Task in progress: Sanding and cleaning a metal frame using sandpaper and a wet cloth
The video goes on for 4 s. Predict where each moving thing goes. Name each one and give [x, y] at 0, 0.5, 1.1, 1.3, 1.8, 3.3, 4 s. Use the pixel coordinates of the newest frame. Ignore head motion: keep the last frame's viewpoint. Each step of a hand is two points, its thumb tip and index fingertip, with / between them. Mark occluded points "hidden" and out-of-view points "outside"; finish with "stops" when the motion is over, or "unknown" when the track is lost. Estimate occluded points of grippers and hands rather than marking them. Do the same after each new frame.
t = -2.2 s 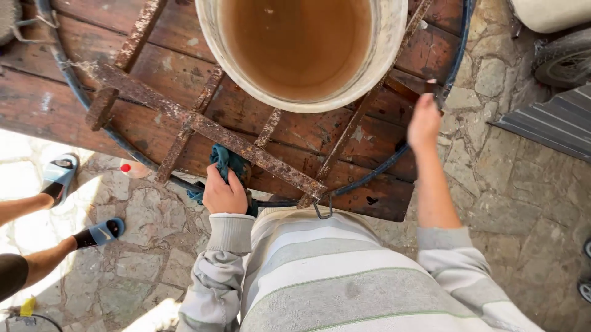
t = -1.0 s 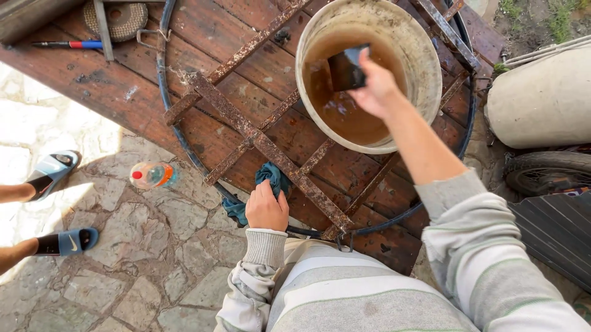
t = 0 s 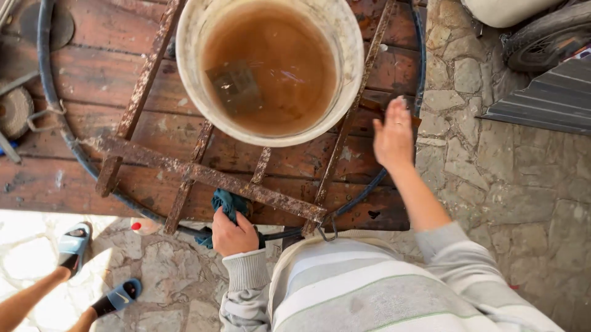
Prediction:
dark sandpaper piece: [399, 104] [380, 92] [410, 108] [372, 99] [429, 113] [405, 93] [405, 95]
right hand: [374, 119]/[392, 99] [355, 105]/[374, 84] [385, 121]/[401, 100] [353, 114]/[367, 91] [400, 117]/[421, 104] [377, 97]/[397, 79] [378, 104]/[393, 85]

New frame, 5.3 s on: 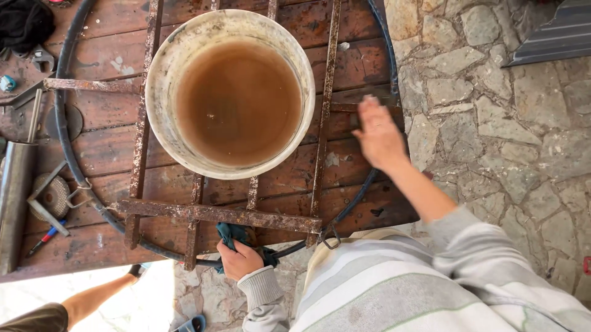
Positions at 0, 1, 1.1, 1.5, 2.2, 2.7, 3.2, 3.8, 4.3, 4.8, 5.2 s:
dark sandpaper piece: [375, 104] [360, 112] [385, 98] [379, 89] [380, 91] [397, 99] [360, 85] [330, 108] [315, 168] [325, 135] [323, 134]
right hand: [355, 129]/[361, 100] [347, 141]/[348, 112] [370, 127]/[374, 98] [360, 118]/[367, 92] [366, 120]/[367, 94] [385, 132]/[383, 106] [350, 98]/[350, 79] [325, 132]/[318, 109] [321, 205]/[308, 185] [329, 190]/[315, 172] [325, 158]/[313, 137]

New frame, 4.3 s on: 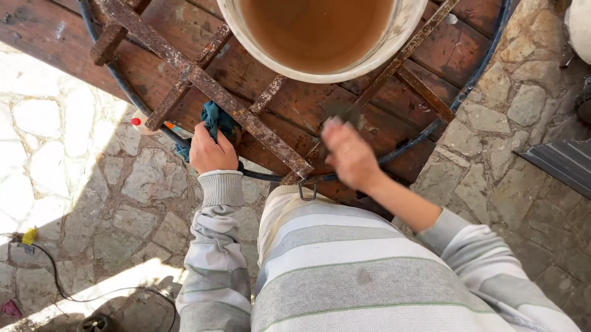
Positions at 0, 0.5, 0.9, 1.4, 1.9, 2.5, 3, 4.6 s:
dark sandpaper piece: [343, 118] [379, 92] [377, 90] [333, 127] [343, 119] [404, 66] [323, 144] [315, 138]
right hand: [322, 156]/[324, 129] [340, 148]/[340, 122] [360, 114]/[364, 86] [345, 137]/[340, 113] [334, 148]/[328, 131] [387, 88]/[394, 63] [314, 186]/[309, 161] [321, 168]/[310, 148]

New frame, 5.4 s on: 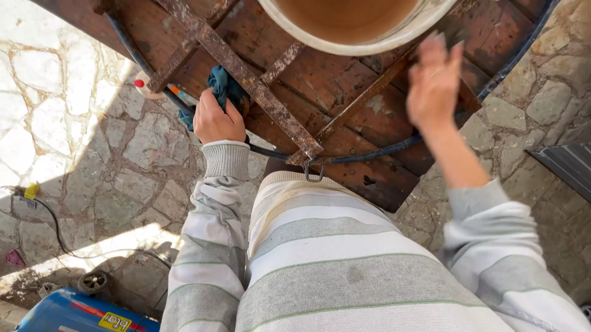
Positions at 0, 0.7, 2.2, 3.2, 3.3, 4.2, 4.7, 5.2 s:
dark sandpaper piece: [438, 44] [445, 32] [410, 55] [430, 54] [334, 111] [440, 38] [462, 56] [474, 80]
right hand: [408, 65]/[412, 46] [417, 54]/[422, 34] [380, 90]/[389, 68] [378, 98]/[387, 74] [334, 132]/[338, 112] [389, 85]/[394, 62] [426, 78]/[441, 57] [430, 90]/[446, 75]

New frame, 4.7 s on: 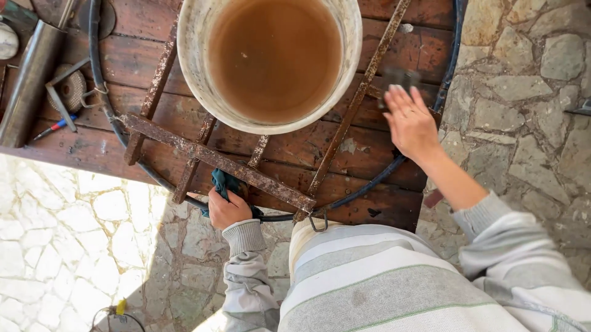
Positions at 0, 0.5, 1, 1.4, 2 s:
dark sandpaper piece: [399, 86] [421, 98] [403, 93] [422, 98] [387, 91]
right hand: [380, 112]/[383, 93] [389, 119]/[396, 103] [377, 115]/[384, 97] [391, 117]/[402, 99] [377, 102]/[381, 83]

